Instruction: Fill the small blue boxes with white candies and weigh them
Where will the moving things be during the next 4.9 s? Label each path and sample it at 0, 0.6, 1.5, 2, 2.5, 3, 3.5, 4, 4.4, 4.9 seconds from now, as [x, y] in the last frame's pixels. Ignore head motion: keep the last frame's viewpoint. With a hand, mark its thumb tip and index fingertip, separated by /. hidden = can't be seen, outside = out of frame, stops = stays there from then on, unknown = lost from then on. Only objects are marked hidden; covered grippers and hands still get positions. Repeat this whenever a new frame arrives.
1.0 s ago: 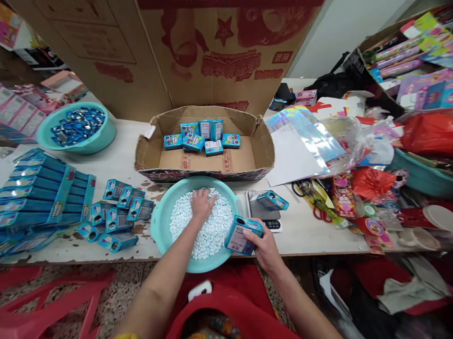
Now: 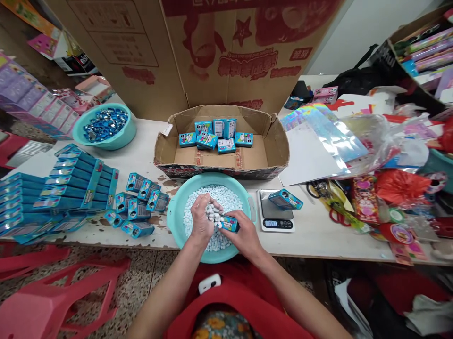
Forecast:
small blue candy box: [228, 224] [225, 221] [225, 216] [236, 217] [235, 213] [225, 219] [224, 220] [228, 220] [229, 217] [241, 223]
left hand: [210, 195]/[212, 200] [212, 194]/[213, 203] [214, 192]/[215, 199] [214, 210]/[210, 208] [212, 200]/[212, 206] [206, 189]/[206, 195] [209, 187]/[211, 195] [216, 187]/[218, 195] [218, 187]/[220, 194] [216, 181]/[218, 185]
right hand: [220, 228]/[223, 218] [218, 226]/[221, 214] [218, 221]/[221, 209] [233, 222]/[237, 208] [229, 218]/[234, 207] [218, 222]/[222, 209] [219, 223]/[221, 210] [223, 223]/[225, 209] [224, 221]/[227, 207] [241, 232]/[243, 215]

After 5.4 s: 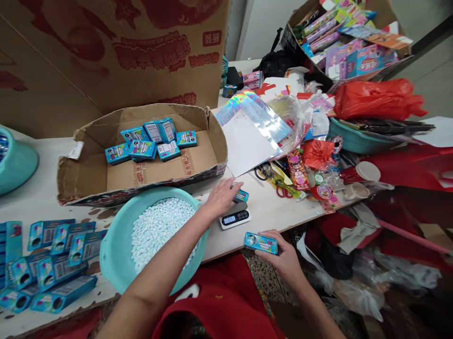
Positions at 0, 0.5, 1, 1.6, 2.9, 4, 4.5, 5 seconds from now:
small blue candy box: [239, 195] [91, 235] [92, 227] stops
small blue candy box: [260, 244] [233, 201] [230, 199] [232, 200] [186, 235] [233, 194] stops
small blue candy box: [142, 150] [142, 150] [142, 150] [142, 150] [142, 150] [191, 229] [206, 250] [205, 262]
left hand: [232, 200]/[241, 188] [95, 240]/[67, 228] [94, 225]/[73, 233] [183, 236]/[179, 231] [120, 227]/[129, 239] [182, 251]/[182, 202] [171, 236]/[155, 234] [154, 234]/[160, 234]
right hand: [256, 251]/[258, 238] [228, 204]/[235, 194] [255, 210]/[257, 204] [233, 206]/[240, 195] [172, 251]/[174, 231] [222, 211]/[201, 213] [212, 247]/[198, 227] [217, 245]/[190, 233]

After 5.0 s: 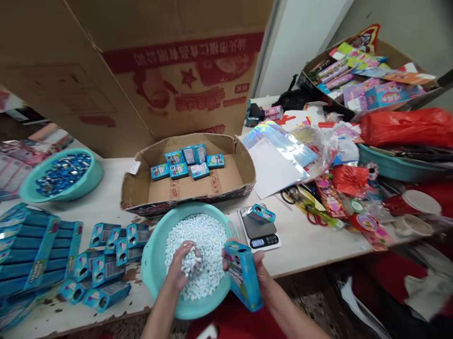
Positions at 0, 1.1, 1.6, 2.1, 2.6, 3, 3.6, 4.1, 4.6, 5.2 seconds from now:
small blue candy box: [243, 274] [200, 260] [195, 255] [189, 251] [202, 249] [223, 241] [213, 240] [202, 247] [201, 249] [203, 258]
left hand: [192, 242]/[195, 243] [171, 235]/[176, 240] [154, 242]/[160, 245] [159, 230]/[166, 238] [186, 228]/[188, 231] [213, 247]/[211, 239] [193, 232]/[191, 232] [175, 228]/[173, 229] [180, 226]/[174, 224] [180, 229]/[178, 232]
right hand: [259, 254]/[229, 243] [193, 267]/[195, 254] unknown

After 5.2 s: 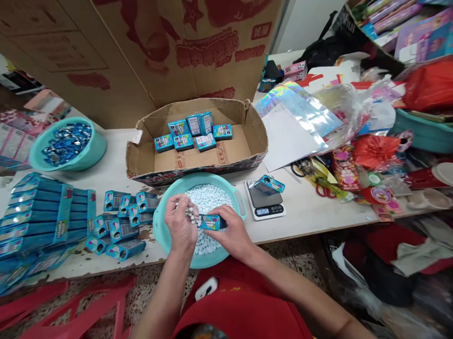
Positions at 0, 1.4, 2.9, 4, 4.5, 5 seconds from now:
small blue candy box: [269, 186] [267, 183] [276, 181] hidden [94, 206] [94, 206]
small blue candy box: [210, 222] [287, 218] [311, 214] [270, 190] stops
left hand: [188, 195]/[185, 198] [263, 180]/[264, 184] [252, 182]/[253, 176] unknown
right hand: [203, 228]/[205, 215] [291, 220]/[294, 210] [313, 213]/[318, 207] [303, 210]/[305, 206] [279, 195]/[286, 186] [271, 195]/[282, 185]

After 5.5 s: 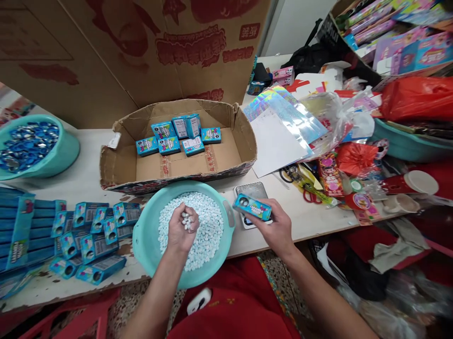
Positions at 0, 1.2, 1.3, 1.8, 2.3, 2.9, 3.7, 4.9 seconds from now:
small blue candy box: [253, 208] [260, 195] [260, 193] [260, 193] [260, 193] [260, 193] [261, 193] [208, 237]
small blue candy box: [193, 146] [195, 146] [194, 146] [209, 215] [224, 244] [225, 240] [298, 245] [296, 214]
left hand: [187, 204]/[190, 214] [195, 152]/[191, 141] [197, 153]/[192, 141] [218, 216]/[213, 200] [194, 212]/[183, 206] [197, 231]/[196, 235] [257, 200]/[264, 182] [211, 251]/[212, 231]
right hand: [248, 214]/[254, 203] [262, 196]/[266, 190] [262, 196]/[268, 186] [227, 241]/[237, 204] [220, 261]/[220, 238] [222, 242]/[225, 227] [304, 242]/[302, 239] [282, 223]/[297, 211]

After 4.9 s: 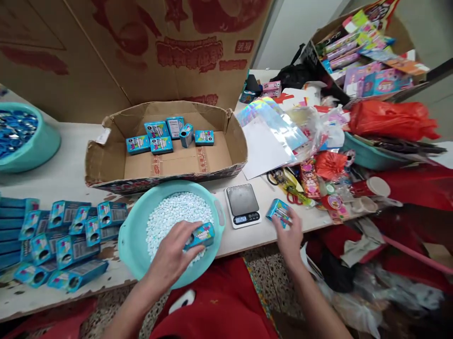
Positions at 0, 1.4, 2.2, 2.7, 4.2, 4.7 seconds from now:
small blue candy box: [200, 235] [282, 254] [275, 249] [277, 248] [252, 197] [250, 198]
left hand: [204, 246]/[205, 227] [252, 236]/[253, 229] [251, 238]/[252, 234] [251, 231]/[253, 226] [203, 224]/[196, 218] [203, 224]/[195, 218]
right hand: [269, 220]/[282, 209] [287, 256]/[290, 249] [280, 251]/[283, 243] [281, 250]/[283, 242] [254, 200]/[258, 191] [254, 201]/[257, 192]

